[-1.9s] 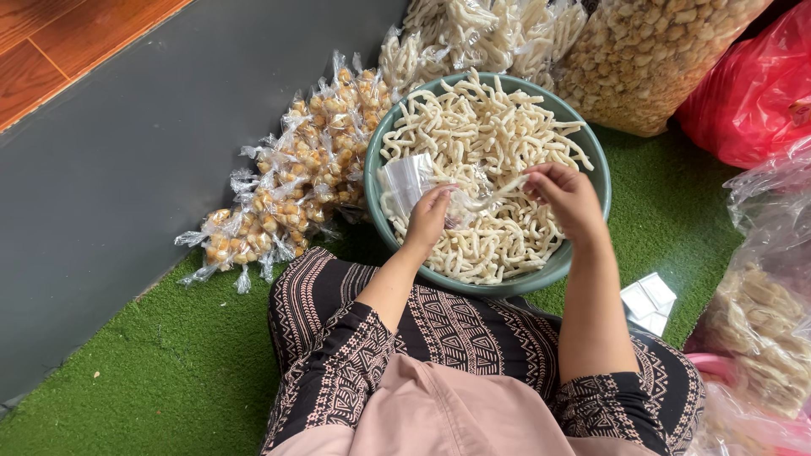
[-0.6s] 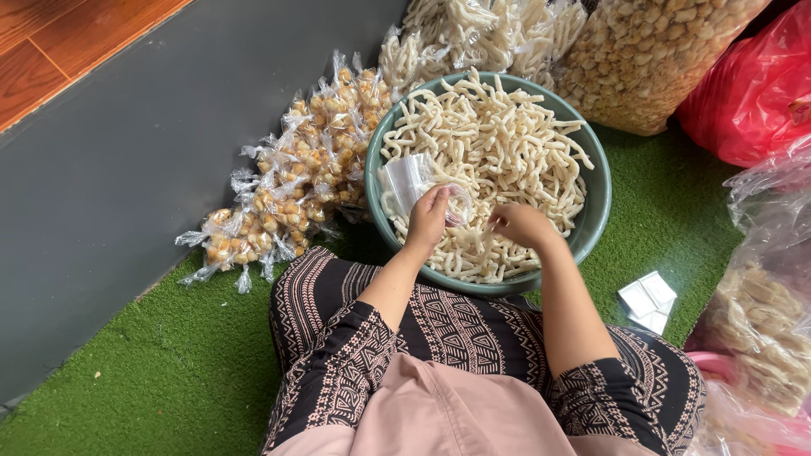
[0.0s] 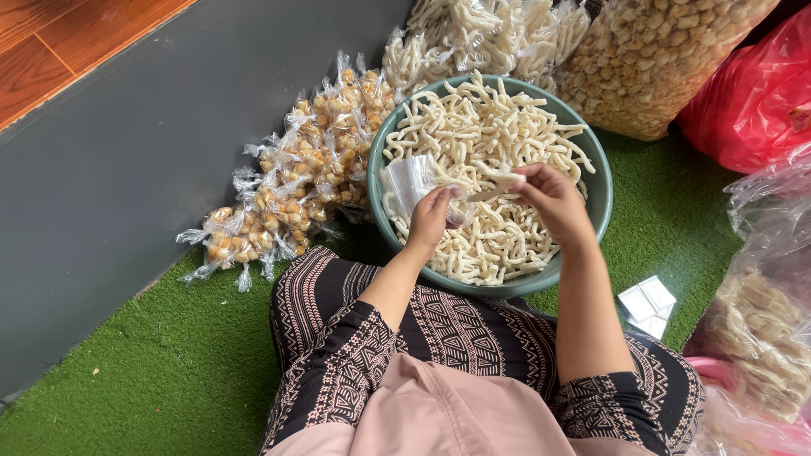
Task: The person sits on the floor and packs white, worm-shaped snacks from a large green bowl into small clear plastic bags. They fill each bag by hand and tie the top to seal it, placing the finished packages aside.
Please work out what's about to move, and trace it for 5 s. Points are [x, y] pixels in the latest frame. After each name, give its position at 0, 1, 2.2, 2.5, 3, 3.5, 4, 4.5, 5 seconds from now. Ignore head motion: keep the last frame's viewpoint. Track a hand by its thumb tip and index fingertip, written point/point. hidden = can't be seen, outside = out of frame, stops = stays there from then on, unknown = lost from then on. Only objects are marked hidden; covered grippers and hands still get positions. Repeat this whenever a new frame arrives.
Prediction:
right hand: [514, 185]/[512, 179] [459, 219]/[460, 208] [472, 212]/[476, 207] [464, 201]/[469, 197] [451, 217]/[455, 203] [458, 215]/[461, 204] [495, 227]/[499, 213] [508, 222]/[506, 223] [500, 217]/[502, 221]

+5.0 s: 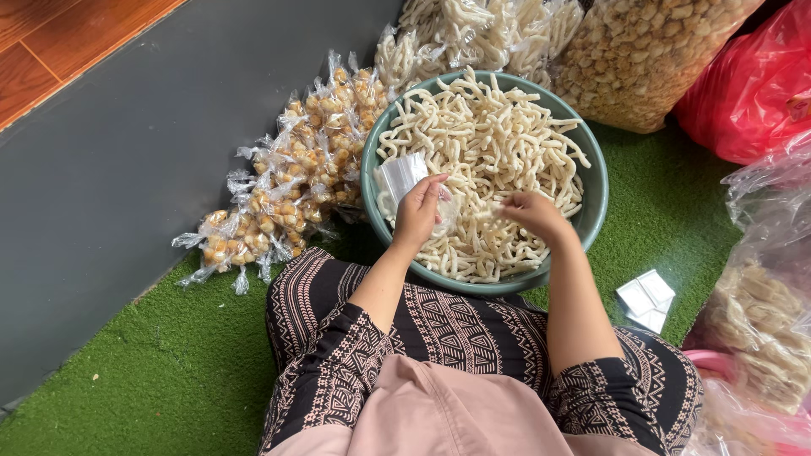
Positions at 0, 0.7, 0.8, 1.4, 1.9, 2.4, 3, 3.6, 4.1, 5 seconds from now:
small clear plastic snack bag: [446, 213] [451, 210] [449, 212] [472, 208] [496, 191] [481, 185] [406, 175] [433, 175] [452, 167] [476, 176]
few white worm-shaped snacks: [498, 208] [458, 207] hidden hidden hidden hidden hidden hidden hidden hidden
left hand: [437, 185]/[448, 177] [439, 186]/[447, 167] [442, 187]/[450, 167] [448, 191]/[446, 155] [484, 223]/[492, 211] [489, 231]/[486, 184] [409, 182]/[409, 153] [440, 183]/[440, 173] [443, 186]/[442, 160] [448, 185]/[451, 155]
right hand: [497, 214]/[499, 217] [469, 216]/[468, 214] [459, 220]/[460, 209] [479, 195]/[472, 191] [524, 162]/[512, 155] [527, 159]/[524, 141] [443, 204]/[445, 202] [473, 188]/[469, 195] [475, 183]/[466, 190] [503, 173]/[493, 172]

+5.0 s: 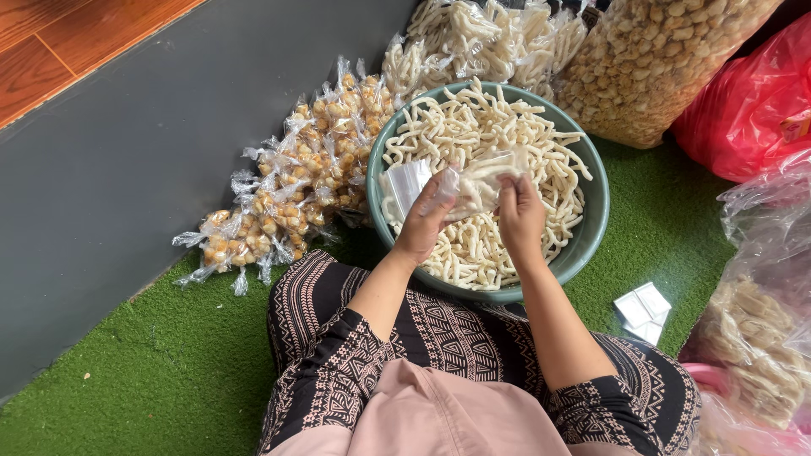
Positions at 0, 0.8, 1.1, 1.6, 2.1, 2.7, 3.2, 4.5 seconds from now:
small clear plastic snack bag: [479, 185] [469, 229] [477, 193] [450, 177] [448, 173] [453, 173] [453, 176] [486, 213]
few white worm-shaped snacks: hidden hidden hidden hidden hidden hidden [548, 198] [557, 171]
left hand: [452, 192]/[455, 164] [475, 213]/[481, 206] [475, 225]/[463, 191] [458, 212]/[452, 179] [451, 201]/[449, 176] [449, 200]/[450, 183] [447, 198]/[451, 182] [457, 206]/[475, 217]
right hand: [505, 183]/[496, 182] [473, 232]/[471, 215] [493, 196]/[485, 197] [538, 198]/[544, 188] [540, 213]/[548, 198] [531, 191]/[525, 193] [540, 193]/[545, 184] [573, 159]/[584, 154]

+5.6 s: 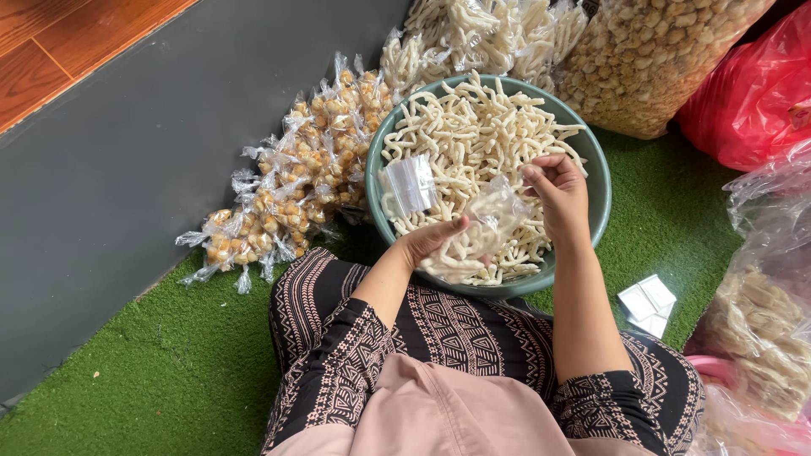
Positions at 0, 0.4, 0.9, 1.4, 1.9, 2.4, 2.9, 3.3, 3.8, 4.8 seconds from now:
small clear plastic snack bag: [482, 228] [477, 227] [468, 236] [456, 239] [449, 238] [465, 225] [469, 228] [453, 186] [451, 192] [469, 230]
left hand: [459, 218]/[492, 238] [457, 214]/[490, 220] [454, 202]/[494, 215] [465, 209]/[485, 221] [454, 208]/[479, 217] [447, 189]/[476, 198] [487, 246]/[474, 192] [460, 206]/[460, 185] [438, 186]/[454, 178] [479, 242]/[480, 212]
right hand: [528, 169]/[536, 164] [519, 175]/[528, 170] [512, 187]/[518, 179] [482, 210]/[482, 205] [473, 207]/[464, 204] [490, 198]/[476, 190] [481, 199]/[474, 186] [518, 185]/[524, 163] [505, 211]/[511, 209] [501, 201]/[498, 193]

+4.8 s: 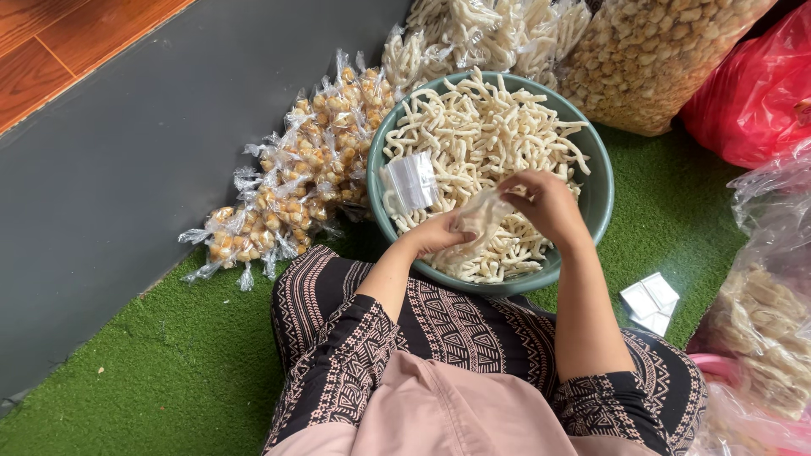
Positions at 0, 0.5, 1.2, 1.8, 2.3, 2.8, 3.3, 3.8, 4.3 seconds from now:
small clear plastic snack bag: [471, 228] [463, 239] [470, 230] [470, 234] [469, 241] [470, 228] [475, 213] [450, 166] [422, 138]
left hand: [481, 239]/[482, 210] [471, 207]/[471, 205] [479, 221]/[488, 216] [475, 213]/[485, 211] [481, 224]/[483, 226] [473, 227]/[478, 212] [485, 223]/[478, 203] [448, 183]/[477, 183] [434, 179]/[439, 170]
right hand: [503, 199]/[500, 191] [479, 224]/[476, 217] [480, 202]/[471, 192] [500, 186]/[498, 171] [483, 203]/[483, 198] [457, 215]/[458, 197] [514, 170]/[505, 173] [462, 209]/[451, 214] [443, 226]/[438, 218]

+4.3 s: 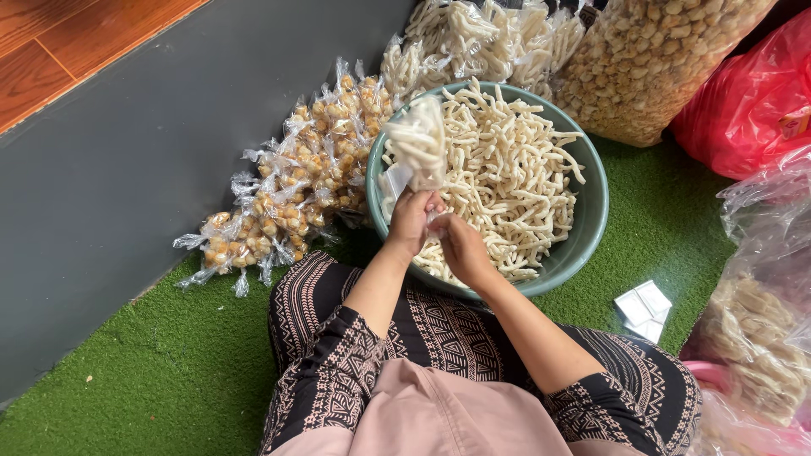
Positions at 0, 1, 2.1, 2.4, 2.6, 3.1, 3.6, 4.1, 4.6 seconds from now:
small clear plastic snack bag: [419, 146] [477, 257] [461, 243] [471, 246] [464, 239] [466, 234] [462, 253] [523, 128] hidden
left hand: [431, 187]/[436, 177] [477, 227]/[479, 217] [454, 208]/[452, 182] [462, 211]/[463, 197] [464, 213]/[452, 190] [454, 208]/[453, 196] [465, 217]/[460, 220] [387, 172]/[380, 160] [395, 195]/[377, 174]
right hand: [440, 233]/[435, 225] [471, 210]/[472, 208] [459, 212]/[458, 205] [469, 212]/[468, 207] [469, 207]/[468, 200] [465, 212]/[468, 196] [461, 233]/[467, 225] [567, 122]/[561, 120] [571, 232]/[594, 232]

